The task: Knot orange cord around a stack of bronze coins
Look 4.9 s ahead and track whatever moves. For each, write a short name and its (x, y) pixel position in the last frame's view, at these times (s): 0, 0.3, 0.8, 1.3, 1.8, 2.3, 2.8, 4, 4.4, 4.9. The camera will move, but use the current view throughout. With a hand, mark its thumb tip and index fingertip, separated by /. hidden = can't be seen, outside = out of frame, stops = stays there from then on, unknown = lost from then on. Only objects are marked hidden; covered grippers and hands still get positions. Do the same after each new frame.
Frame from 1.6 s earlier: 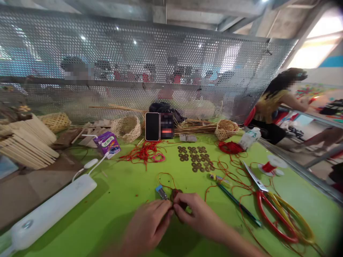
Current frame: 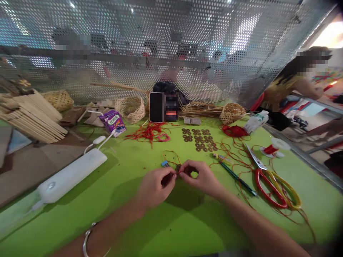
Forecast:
short orange cord: (177, 173) (176, 170) (174, 167) (177, 167) (179, 162) (181, 155) (180, 154) (182, 174) (183, 177) (182, 178)
left hand: (175, 178)/(177, 181) (175, 175)/(176, 180) (173, 170)/(174, 176) (176, 169)/(177, 174) (173, 164)/(173, 166) (164, 156)/(163, 157) (162, 156)/(161, 155) (181, 175)/(182, 175) stops
right hand: (180, 176)/(180, 176) (179, 175)/(179, 176) (175, 169)/(177, 170) (175, 168)/(180, 169) (186, 163)/(187, 163) (202, 156)/(200, 156) (200, 155)/(198, 159) (183, 175)/(182, 175) stops

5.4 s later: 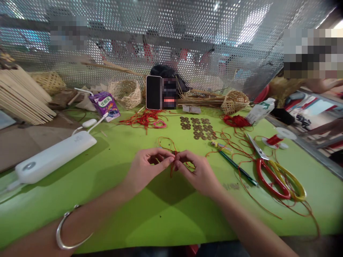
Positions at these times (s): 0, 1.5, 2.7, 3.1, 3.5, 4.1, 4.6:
short orange cord: (174, 164) hidden (208, 203) (178, 169) (173, 152) (172, 174) (172, 179)

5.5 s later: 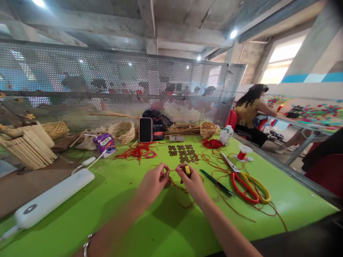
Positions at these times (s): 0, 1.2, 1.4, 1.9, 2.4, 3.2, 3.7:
short orange cord: (172, 171) (182, 211) (182, 202) (170, 181) (177, 195) (163, 190) (160, 185)
yellow lighter: (187, 170) (201, 165) (201, 155) (238, 207) (229, 193) (180, 192) (182, 192)
left hand: (169, 172)/(169, 175) (178, 210)/(181, 210) (176, 202)/(178, 203) (166, 181)/(167, 183) (168, 193)/(169, 194) (158, 192)/(158, 194) (153, 185)/(152, 186)
right hand: (176, 168)/(177, 172) (203, 168)/(197, 166) (201, 156)/(198, 155) (235, 208)/(231, 208) (214, 188)/(210, 191) (169, 193)/(168, 196) (170, 189)/(175, 203)

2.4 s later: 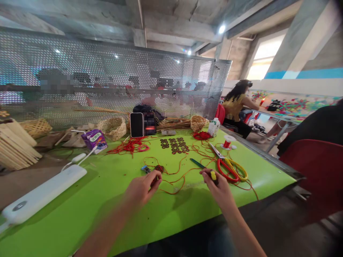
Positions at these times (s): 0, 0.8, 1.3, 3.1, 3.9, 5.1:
short orange cord: (169, 181) (156, 179) (152, 174) (149, 169) (149, 169) (157, 181)
yellow lighter: (213, 176) (171, 179) (173, 178) (157, 177) (158, 178) (201, 178)
left hand: (160, 181)/(161, 181) (151, 180)/(151, 182) (146, 174)/(145, 176) (141, 172)/(141, 174) (141, 173)/(141, 175) (150, 183)/(148, 187)
right hand: (201, 173)/(198, 176) (161, 180)/(161, 184) (162, 176)/(167, 188) (157, 176)/(156, 186) (157, 176)/(158, 186) (200, 174)/(196, 184)

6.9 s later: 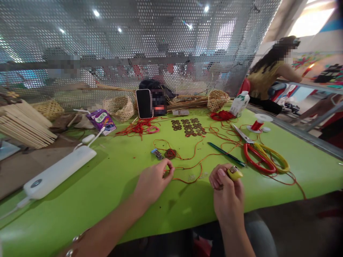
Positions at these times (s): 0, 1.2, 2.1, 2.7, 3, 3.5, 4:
short orange cord: (180, 168) (182, 168) (187, 169) (188, 168) (188, 168) (189, 168) (191, 166)
yellow lighter: (234, 173) (221, 164) (215, 169) stops
green pen: (226, 154) (226, 154) (223, 157) (222, 159) (221, 159) (221, 158) (219, 161)
left hand: (172, 169)/(171, 172) (173, 170)/(175, 168) (180, 169)/(181, 170) (181, 169)/(181, 171) (182, 169)/(182, 171) (183, 170)/(181, 171) (187, 170)/(187, 169)
right hand: (218, 168)/(221, 177) (217, 169)/(217, 164) (225, 151)/(218, 145) (220, 157)/(214, 150) (218, 157)/(211, 151) (223, 157)/(210, 152) (216, 160)/(209, 158)

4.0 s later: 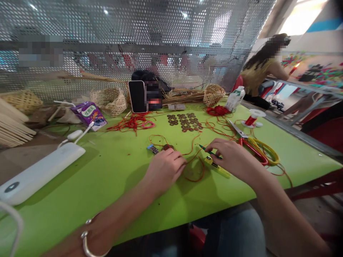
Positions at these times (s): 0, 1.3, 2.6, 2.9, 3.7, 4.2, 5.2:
short orange cord: (189, 161) (185, 163) (181, 164) (181, 165) (187, 163) stops
green pen: (216, 156) (204, 171) (195, 173) (195, 176) (217, 174) (231, 168) (221, 150)
left hand: (184, 165)/(185, 164) (180, 165)/(182, 164) (177, 166)/(181, 165) (175, 164)/(178, 165) (180, 164)/(181, 166) (182, 166)/(182, 165) (186, 166)/(190, 167)
right hand: (213, 155)/(206, 153) (204, 171)/(194, 166) (199, 175)/(190, 179) (201, 177)/(190, 177) (217, 174)/(206, 167) (230, 167)/(221, 160) (192, 164)/(188, 164)

